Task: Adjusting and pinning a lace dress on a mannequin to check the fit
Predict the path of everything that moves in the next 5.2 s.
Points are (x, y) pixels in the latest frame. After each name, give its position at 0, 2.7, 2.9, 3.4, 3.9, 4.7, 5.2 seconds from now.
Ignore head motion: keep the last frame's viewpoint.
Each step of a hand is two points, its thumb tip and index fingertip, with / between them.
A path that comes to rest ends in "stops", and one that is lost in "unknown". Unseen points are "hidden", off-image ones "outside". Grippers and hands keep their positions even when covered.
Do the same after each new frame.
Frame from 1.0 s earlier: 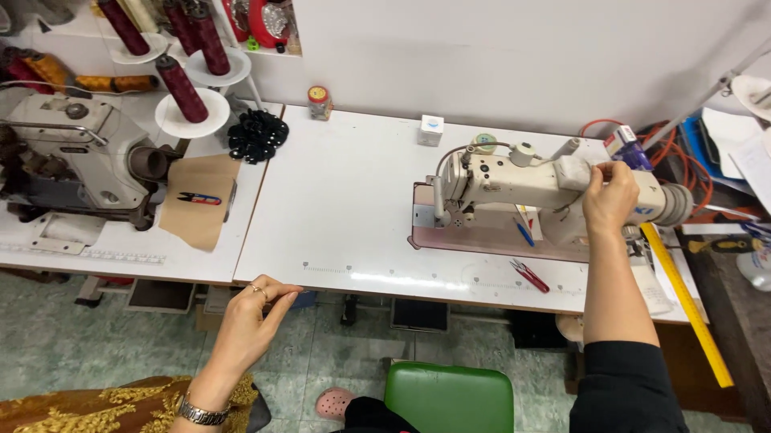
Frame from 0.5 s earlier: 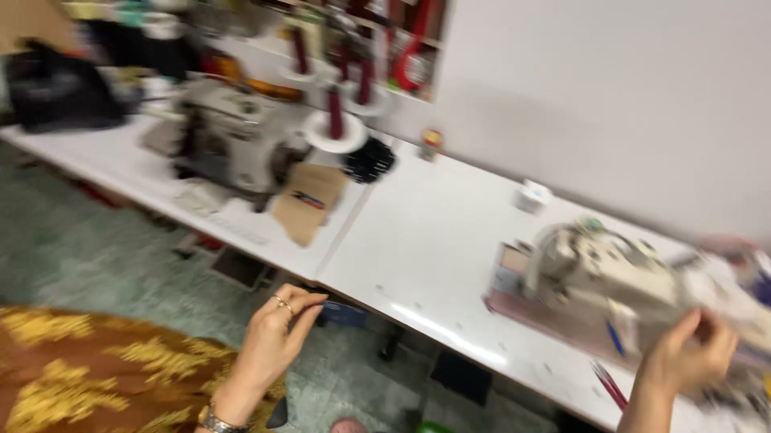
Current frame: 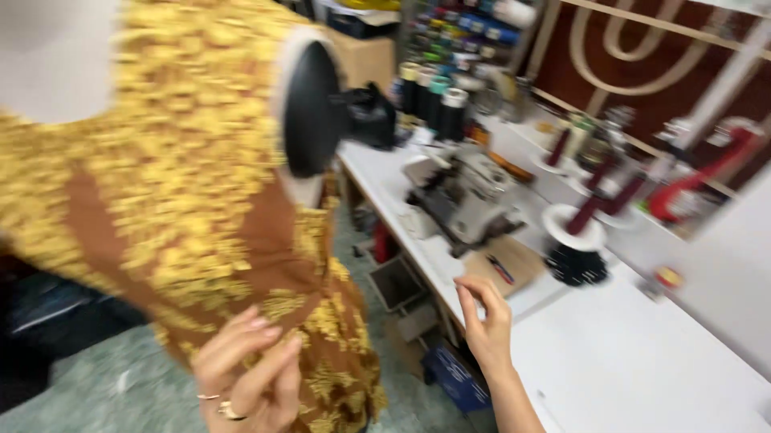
brown and gold lace dress on mannequin: (229, 229) (124, 249) (115, 256) (157, 257) (176, 256) (143, 258) (124, 275)
left hand: (294, 356)/(295, 339) outside outside outside outside outside (43, 286)/(20, 254)

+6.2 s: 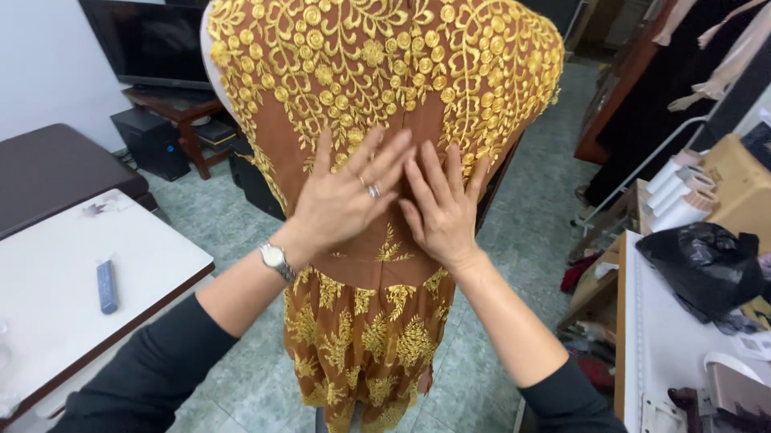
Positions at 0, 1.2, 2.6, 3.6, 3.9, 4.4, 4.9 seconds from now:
left hand: (400, 191)/(414, 151) (314, 180)/(279, 139) (321, 219)/(312, 224) (259, 173)/(256, 163) (264, 159)/(261, 151) (271, 158)/(267, 153) (270, 154)/(266, 150)
right hand: (404, 196)/(416, 159) (487, 197)/(511, 165) (452, 224)/(456, 228) (491, 168)/(487, 155) (486, 172)/(483, 161) (491, 169)/(485, 163) (500, 194)/(493, 191)

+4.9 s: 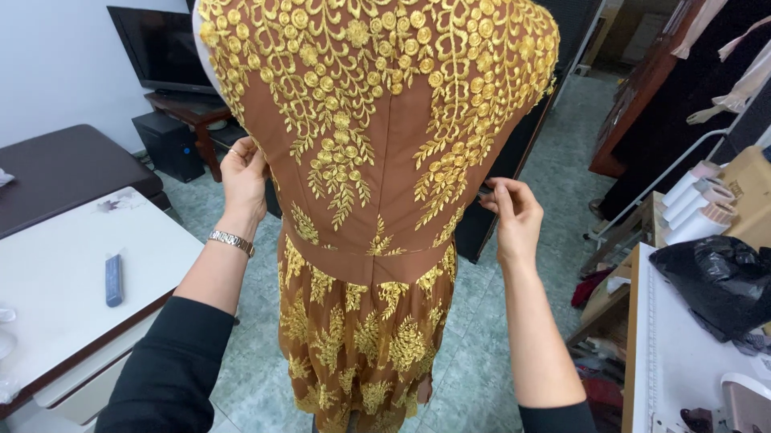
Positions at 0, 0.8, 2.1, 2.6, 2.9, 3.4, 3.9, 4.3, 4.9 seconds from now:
left hand: (268, 142)/(265, 139) (262, 141)/(259, 134) (261, 157)/(269, 148) (265, 172)/(269, 161) (266, 172)/(270, 162) (266, 171)/(270, 162) (280, 186)/(264, 172) (275, 171)/(260, 158) (278, 165)/(263, 152)
right hand: (498, 187)/(491, 184) (389, 279)/(384, 268) (420, 257)/(447, 246) (421, 251)/(452, 231) (429, 239)/(457, 219) (453, 159)/(451, 157) (464, 184)/(472, 173) (472, 194)/(482, 182) (434, 221)/(443, 213)

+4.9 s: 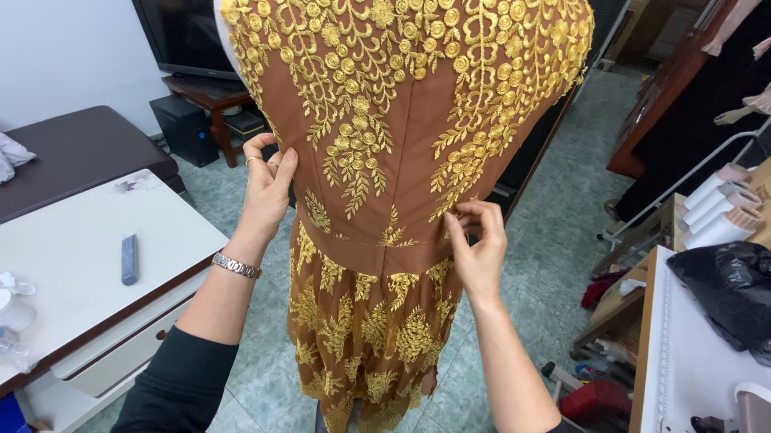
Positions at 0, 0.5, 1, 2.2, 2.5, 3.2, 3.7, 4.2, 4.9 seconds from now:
left hand: (292, 150)/(277, 137) (290, 151)/(277, 139) (290, 153)/(278, 142) (286, 152)/(279, 143) (287, 152)/(280, 143) (286, 156)/(278, 145) (394, 226)/(420, 209) (415, 151)/(447, 112) (427, 108)/(394, 78)
right hand: (449, 214)/(459, 206) (462, 208)/(467, 206) (524, 145)/(530, 133) (534, 130)/(534, 135) (537, 120)/(533, 119) (541, 118)/(539, 125) (536, 163)/(543, 139) (461, 204)/(460, 184) (464, 204)/(460, 184)

